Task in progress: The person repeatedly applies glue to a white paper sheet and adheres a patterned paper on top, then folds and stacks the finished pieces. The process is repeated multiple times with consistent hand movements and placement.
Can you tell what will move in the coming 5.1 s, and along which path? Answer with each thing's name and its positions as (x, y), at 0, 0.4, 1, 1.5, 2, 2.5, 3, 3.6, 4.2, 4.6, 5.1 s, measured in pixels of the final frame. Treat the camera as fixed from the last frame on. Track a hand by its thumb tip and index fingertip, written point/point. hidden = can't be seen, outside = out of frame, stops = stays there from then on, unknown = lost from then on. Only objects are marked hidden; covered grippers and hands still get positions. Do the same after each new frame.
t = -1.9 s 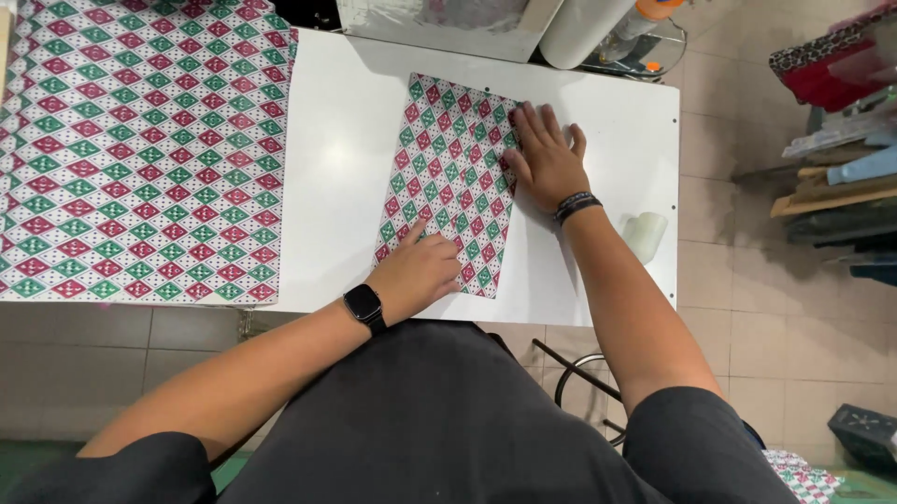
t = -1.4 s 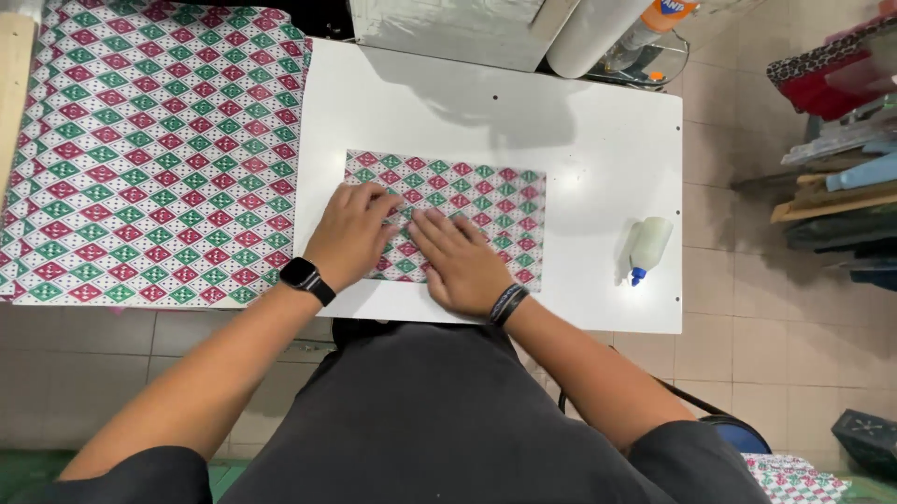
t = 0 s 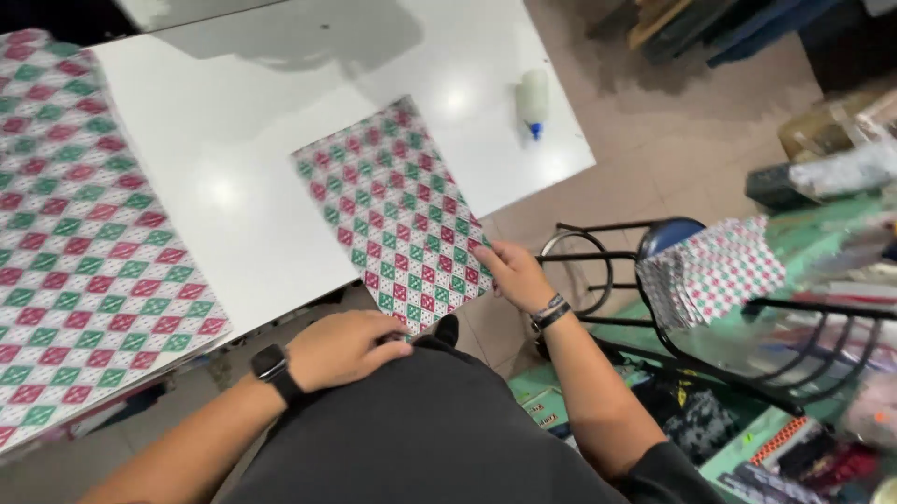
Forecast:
folded diamond-patterned paper bag: (394, 214) (697, 178) (698, 266) (733, 256) stops
diamond-patterned paper sheet: (77, 231) (77, 231) (77, 231) (77, 231) (77, 231) (77, 231) (77, 231) (426, 262) (339, 194) (344, 124) (338, 143)
glue bottle with blue cap: (533, 102) (533, 102) (533, 102) (533, 102) (533, 102) (533, 102) (533, 102) (533, 102) (533, 102) (540, 88) outside
left hand: (412, 344)/(409, 335) (451, 339)/(440, 328) (461, 328)/(445, 320) (441, 313)/(431, 304) (250, 328)/(219, 273) (234, 342)/(219, 288) (198, 325)/(203, 306) (203, 456)/(276, 381) (146, 154)/(98, 138) (341, 206)/(329, 174) (340, 204)/(331, 181)
right hand: (486, 249)/(483, 254) (739, 248)/(716, 249) (722, 310)/(713, 321) (639, 324)/(626, 334) (461, 315)/(466, 310) (400, 338)/(406, 330) (370, 344)/(377, 331) (385, 302)/(336, 303) (378, 262)/(385, 225) (511, 90)/(542, 80) outside

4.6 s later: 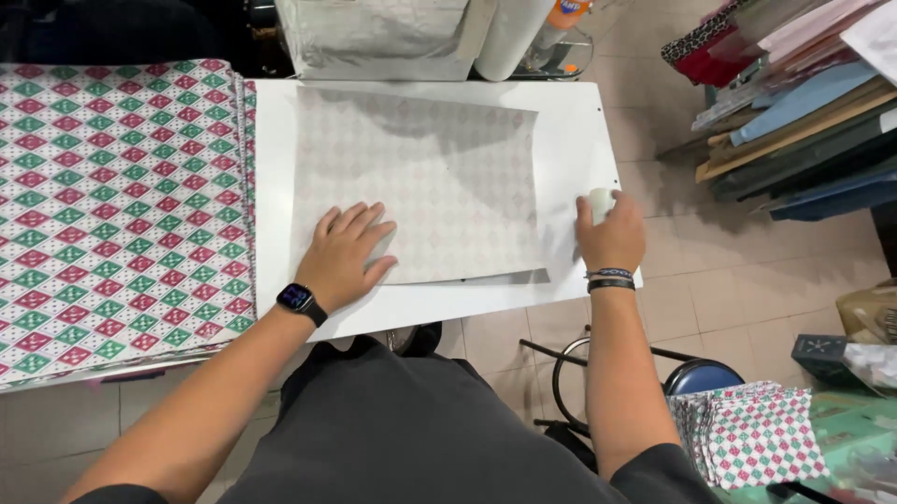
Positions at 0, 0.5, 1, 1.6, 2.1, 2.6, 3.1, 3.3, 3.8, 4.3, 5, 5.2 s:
diamond-patterned paper sheet: (418, 186) (407, 201) (417, 199) (430, 179) stops
glue bottle with blue cap: (601, 207) (773, 105) (598, 290) (599, 213) (677, 123) (590, 79) (565, 75) (560, 69) (560, 71) (562, 109) (579, 165) (581, 189)
left hand: (393, 259)/(392, 228) (393, 256)/(392, 234) (395, 253)/(396, 231) (405, 226)/(404, 221) (499, 175)/(498, 165) (528, 166)/(524, 131) (525, 167)/(525, 124) (525, 169)/(524, 122) (527, 173)/(514, 130) (530, 169)/(514, 130) (530, 175)/(511, 140) (529, 175)/(511, 141)
right hand: (575, 202)/(606, 201) (732, 179)/(782, 130) (589, 236)/(555, 229) (593, 241)/(579, 196) (678, 143)/(676, 94) (614, 70)/(584, 65) (550, 70)/(549, 68) (546, 64)/(545, 67) (544, 68)/(544, 71) (548, 103)/(547, 105) (564, 163)/(561, 168) (567, 185)/(563, 189)

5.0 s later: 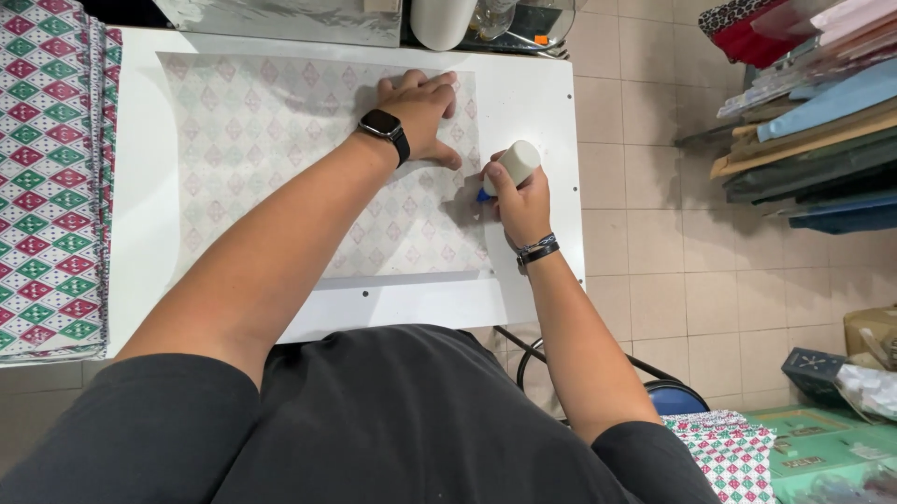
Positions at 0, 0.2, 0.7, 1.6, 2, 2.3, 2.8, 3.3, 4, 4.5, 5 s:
diamond-patterned paper sheet: (327, 168) (327, 168) (327, 168) (327, 168) (327, 168) (327, 168) (327, 168) (327, 168) (321, 169) (313, 176) (404, 225)
glue bottle with blue cap: (510, 168) (511, 197) (510, 245) (462, 231) (265, 248) (236, 260) (268, 259) (363, 250) (485, 241) (565, 232) (546, 246)
left hand: (460, 171)/(441, 125) (459, 170)/(442, 126) (458, 172)/(441, 128) (197, 264)/(209, 236) (213, 265)/(221, 223) (221, 256)/(231, 220) (209, 265)/(219, 226) (192, 271)/(204, 229) (192, 273)/(203, 231) (245, 320)/(257, 279) (271, 286)/(290, 284)
right hand: (491, 163)/(494, 168) (494, 191)/(494, 194) (494, 242)/(493, 241) (446, 226)/(443, 216) (219, 257)/(235, 240) (179, 273)/(205, 252) (203, 277)/(240, 256) (313, 258)/(343, 244) (451, 235)/(473, 236) (544, 215)/(565, 227) (535, 234)/(568, 258)

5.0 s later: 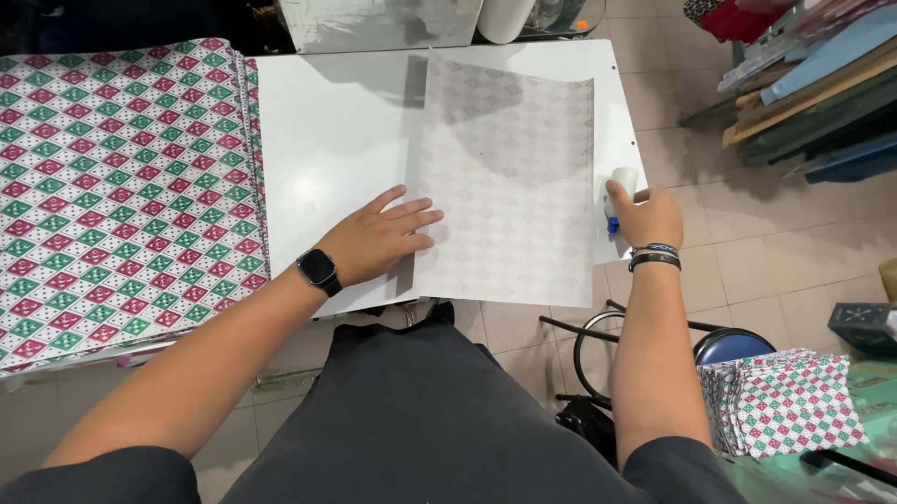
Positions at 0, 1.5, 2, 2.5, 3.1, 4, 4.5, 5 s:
diamond-patterned paper sheet: (505, 185) (478, 178) (474, 176) (472, 177) (474, 176) (469, 177) (471, 179) (442, 177)
left hand: (405, 247)/(420, 244) (456, 219)/(461, 200) (468, 242)/(475, 209) (446, 250)/(463, 218) (472, 246)/(471, 203) (432, 253)/(439, 209) (364, 247)/(383, 212) (456, 272)/(460, 241)
right hand: (614, 181)/(642, 201) (468, 240)/(468, 225) (487, 246)/(481, 220) (547, 255)/(541, 225) (494, 284)/(495, 248) (541, 280)/(551, 251) (535, 277)/(552, 254) (489, 309)/(488, 298)

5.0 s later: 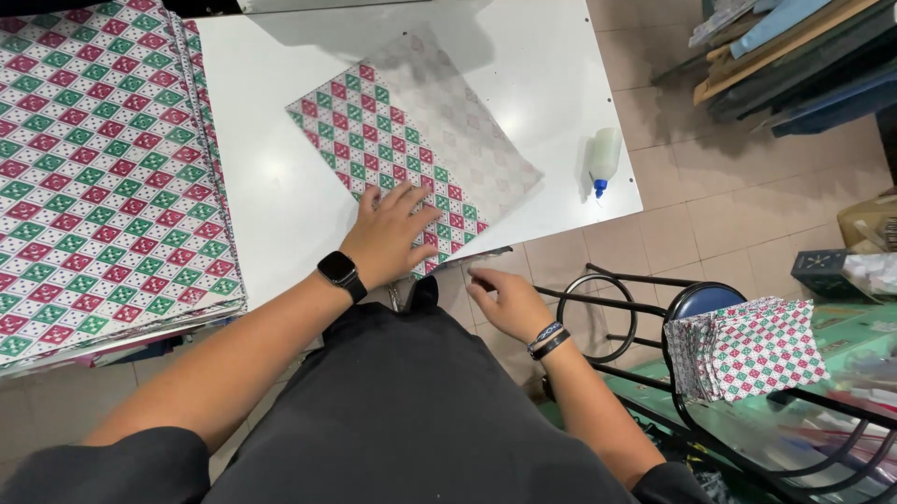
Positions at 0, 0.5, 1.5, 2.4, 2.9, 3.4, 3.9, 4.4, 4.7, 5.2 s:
diamond-patterned paper sheet: (413, 150) (437, 168) (411, 147) (401, 148) (400, 148) (397, 148) (401, 149) (400, 154) (380, 148) (395, 186)
left hand: (435, 249)/(437, 216) (440, 257)/(418, 235) (441, 241)/(416, 171) (433, 234)/(438, 214) (439, 238)/(440, 230) (446, 235)/(437, 232) (446, 239)/(444, 238) (443, 239)/(449, 237) (372, 229)/(381, 230) (360, 220)/(324, 175)
right hand: (471, 284)/(469, 273) (526, 220)/(518, 214) (444, 179)/(477, 112) (444, 188)/(445, 141) (439, 193)/(441, 148) (442, 210)/(436, 166) (476, 239)/(461, 205) (444, 97)/(443, 64) (445, 143)/(432, 102) (396, 264)/(399, 198)

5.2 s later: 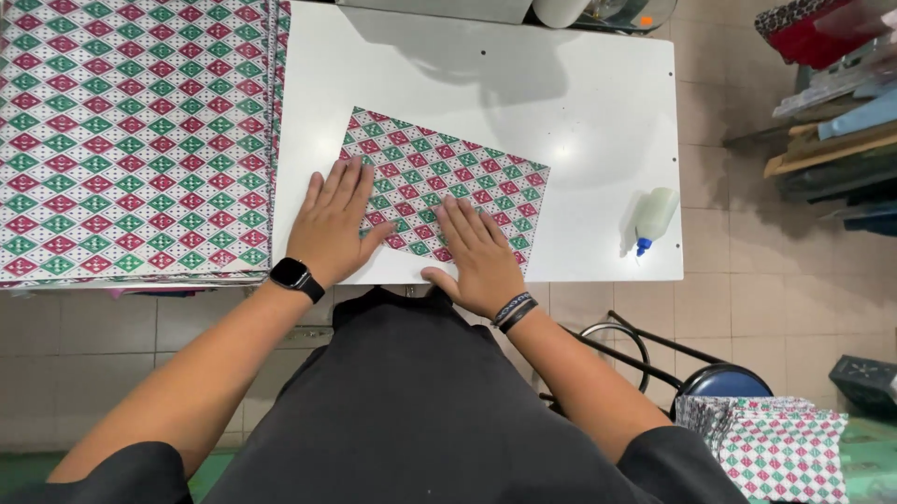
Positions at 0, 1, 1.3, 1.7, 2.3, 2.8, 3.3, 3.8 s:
diamond-patterned paper sheet: (437, 197) (413, 191) (451, 225) (439, 237) (484, 262) (543, 370) (594, 374) (642, 292)
left hand: (395, 225)/(372, 174) (380, 285)/(330, 225) (358, 343)/(348, 327) (363, 327)/(370, 328) (407, 322)/(402, 315) (488, 342)/(493, 326) (541, 352)/(550, 338) (566, 292)/(562, 292)
right hand: (419, 276)/(438, 212) (505, 289)/(555, 263) (500, 291)/(491, 307) (438, 318)/(439, 332) (498, 326)/(516, 308) (592, 454)/(607, 420) (658, 424)/(655, 407) (658, 362)/(648, 378)

